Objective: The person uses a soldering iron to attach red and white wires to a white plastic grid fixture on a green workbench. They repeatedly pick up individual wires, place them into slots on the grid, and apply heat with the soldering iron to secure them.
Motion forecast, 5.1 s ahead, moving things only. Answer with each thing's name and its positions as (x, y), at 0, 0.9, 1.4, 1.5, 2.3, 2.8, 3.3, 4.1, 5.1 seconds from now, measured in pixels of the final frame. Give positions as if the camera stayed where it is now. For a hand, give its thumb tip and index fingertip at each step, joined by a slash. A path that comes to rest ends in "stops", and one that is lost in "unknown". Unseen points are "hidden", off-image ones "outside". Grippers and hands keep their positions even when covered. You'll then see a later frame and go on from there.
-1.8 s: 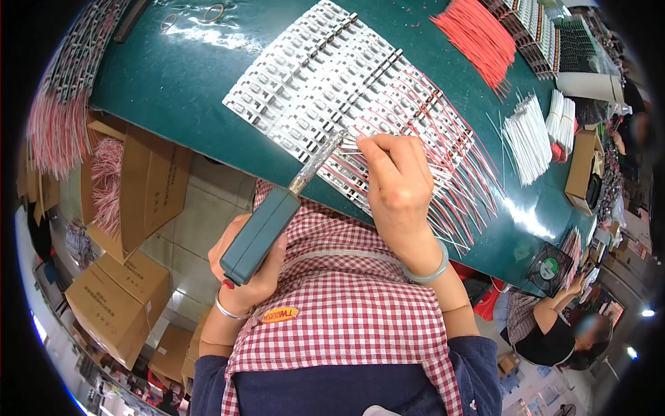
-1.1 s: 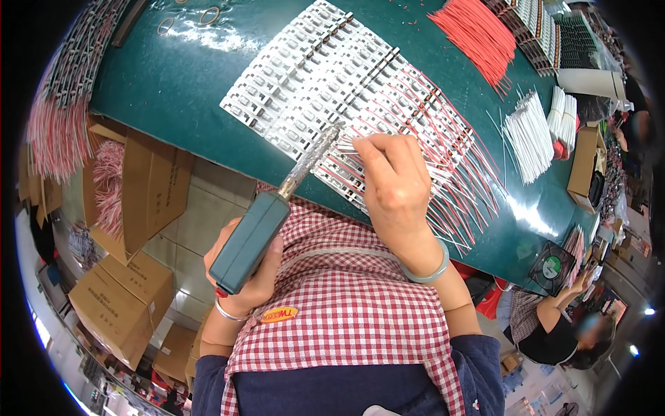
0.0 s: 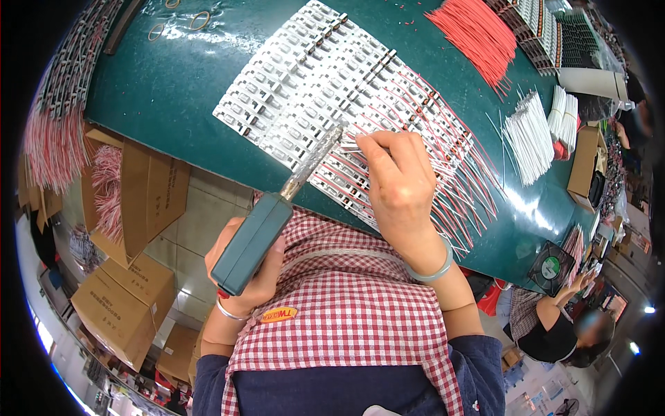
dark green soldering gun: (264, 225) (282, 209) (266, 216) (267, 214) (285, 200) (267, 205) (283, 194) (274, 199) (292, 183)
small bunch of white wires: (359, 145) (365, 137) (363, 138) (366, 139) (373, 129) (373, 128) (380, 123) (377, 122) (382, 116)
left hand: (277, 243)/(268, 228) (285, 230)/(277, 215) (279, 238)/(268, 219) (280, 235)/(270, 216) (291, 221)/(283, 206) (283, 226)/(274, 207) (291, 222)/(283, 203) (286, 223)/(278, 205) (296, 211)/(289, 195)
right hand: (371, 161)/(368, 137) (376, 154)/(374, 129) (379, 148)/(371, 130) (381, 146)/(374, 129) (386, 143)/(382, 120) (385, 144)/(382, 119) (393, 135)/(390, 112) (386, 137)/(386, 112) (392, 131)/(391, 105)

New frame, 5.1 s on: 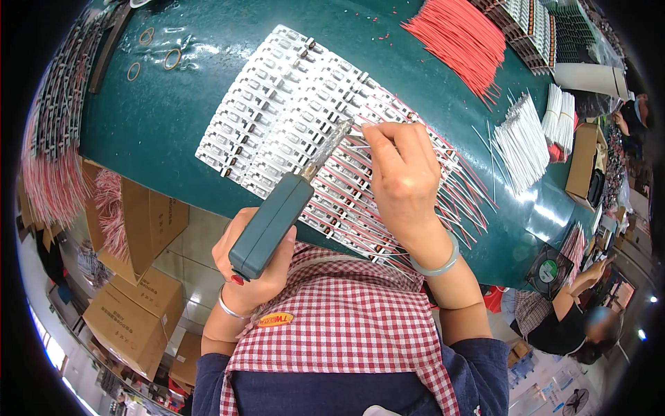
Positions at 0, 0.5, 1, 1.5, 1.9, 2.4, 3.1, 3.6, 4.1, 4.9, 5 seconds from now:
dark green soldering gun: (283, 207) (264, 211) (276, 202) (285, 202) (270, 204) (283, 191) (273, 194) (280, 182) (290, 176) (264, 184) (250, 187)
small bunch of white wires: (365, 137) (366, 137) (370, 132) (367, 131) (367, 130) (374, 126) (371, 125) (377, 119) (378, 117) (382, 117) (390, 121)
left hand: (289, 232)/(281, 219) (280, 237)/(265, 216) (285, 230)/(274, 209) (289, 229)/(282, 214) (281, 231)/(273, 211) (289, 221)/(282, 203) (285, 220)/(275, 202) (290, 215)/(281, 192) (295, 209)/(288, 190) (286, 216)/(267, 192) (280, 216)/(262, 194)
right hand: (376, 151)/(373, 126) (378, 152)/(375, 127) (380, 144)/(376, 122) (379, 142)/(372, 123) (381, 141)/(373, 120) (384, 138)/(379, 115) (382, 137)/(378, 116) (389, 131)/(384, 112) (390, 133)/(384, 109) (389, 131)/(387, 108) (402, 133)/(402, 109)

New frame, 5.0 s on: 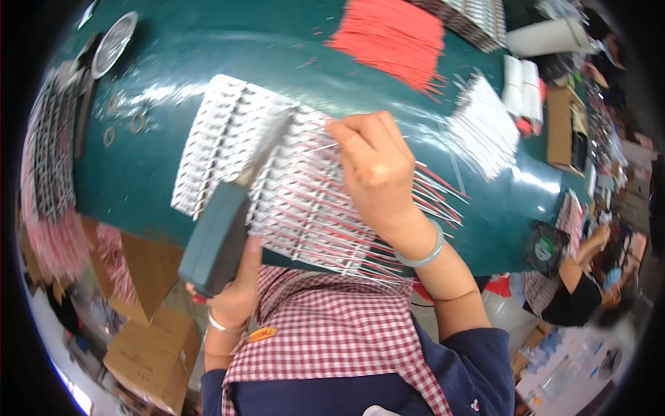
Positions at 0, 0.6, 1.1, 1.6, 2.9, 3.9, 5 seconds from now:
dark green soldering gun: (223, 220) (216, 216) (211, 224) (203, 232) (217, 284) (216, 285) (218, 278)
bunch of white wires: hidden (472, 128) (475, 133) (445, 108) (246, 211) (246, 211) (250, 203)
left hand: (254, 241)/(235, 224) (239, 234)/(221, 219) (235, 242)/(214, 227) (229, 248)/(211, 235) (230, 296)/(217, 289) (227, 295)/(216, 290) (227, 287)/(218, 286)
right hand: (348, 145)/(340, 124) (462, 140)/(466, 127) (474, 137)/(470, 128) (444, 116)/(442, 113) (256, 215)/(233, 207) (255, 220)/(238, 207) (260, 206)/(237, 198)

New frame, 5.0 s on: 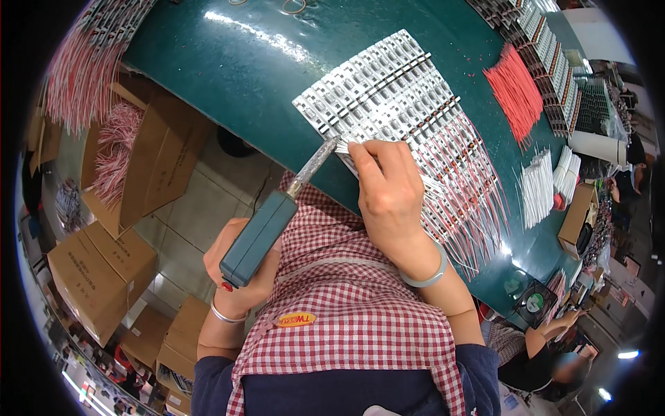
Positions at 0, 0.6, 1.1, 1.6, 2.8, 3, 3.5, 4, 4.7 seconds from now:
dark green soldering gun: (269, 222) (262, 222) (272, 214) (273, 215) (281, 208) (267, 215) (282, 202) (289, 199) (287, 193)
bunch of white wires: (361, 156) (361, 155) (369, 150) (368, 150) (375, 143) (376, 143) (383, 138) (383, 136) (390, 131)
left hand: (275, 237)/(267, 230) (270, 241)/(260, 225) (279, 234)/(271, 221) (278, 234)/(271, 222) (285, 227)/(278, 214) (280, 231)/(271, 215) (289, 225)/(281, 208) (292, 221)/(285, 207) (294, 216)/(289, 198)
right hand: (365, 165)/(355, 144) (365, 164)/(356, 144) (371, 164)/(368, 138) (370, 163)/(367, 139) (377, 157)/(375, 133) (377, 157)/(374, 133) (386, 152)/(384, 129) (384, 151)/(383, 128) (393, 145)/(392, 121)

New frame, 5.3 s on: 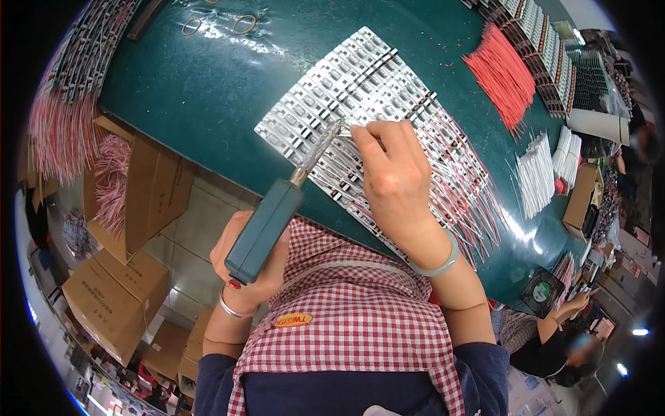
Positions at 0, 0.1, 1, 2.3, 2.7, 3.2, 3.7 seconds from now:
dark green soldering gun: (275, 212) (269, 215) (261, 217) (39, 154) (121, 2) (239, 203) (272, 200)
left hand: (282, 230)/(275, 220) (279, 234)/(271, 221) (277, 235)/(265, 216) (96, 128)/(53, 107) outside (267, 231)/(248, 201) (285, 229)/(275, 212)

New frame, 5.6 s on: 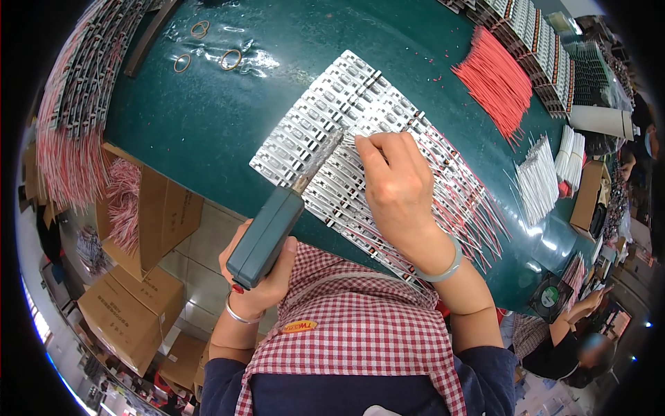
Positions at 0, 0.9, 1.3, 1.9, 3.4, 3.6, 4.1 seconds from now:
dark green soldering gun: (276, 220) (264, 220) (279, 211) (283, 210) (275, 202) (278, 198) (290, 187)
bunch of white wires: (365, 149) (366, 147) (371, 140) (371, 140) (376, 130) (379, 129) (384, 124)
left hand: (289, 244)/(281, 229) (287, 249)/(271, 219) (294, 236)/(282, 215) (294, 235)/(284, 218) (296, 229)/(282, 209) (300, 225)/(287, 203) (304, 215)/(297, 195)
right hand: (369, 163)/(364, 139) (370, 163)/(366, 140) (375, 155)/(372, 132) (375, 157)/(372, 134) (379, 146)/(378, 124) (385, 145)/(383, 124) (391, 139)/(387, 116)

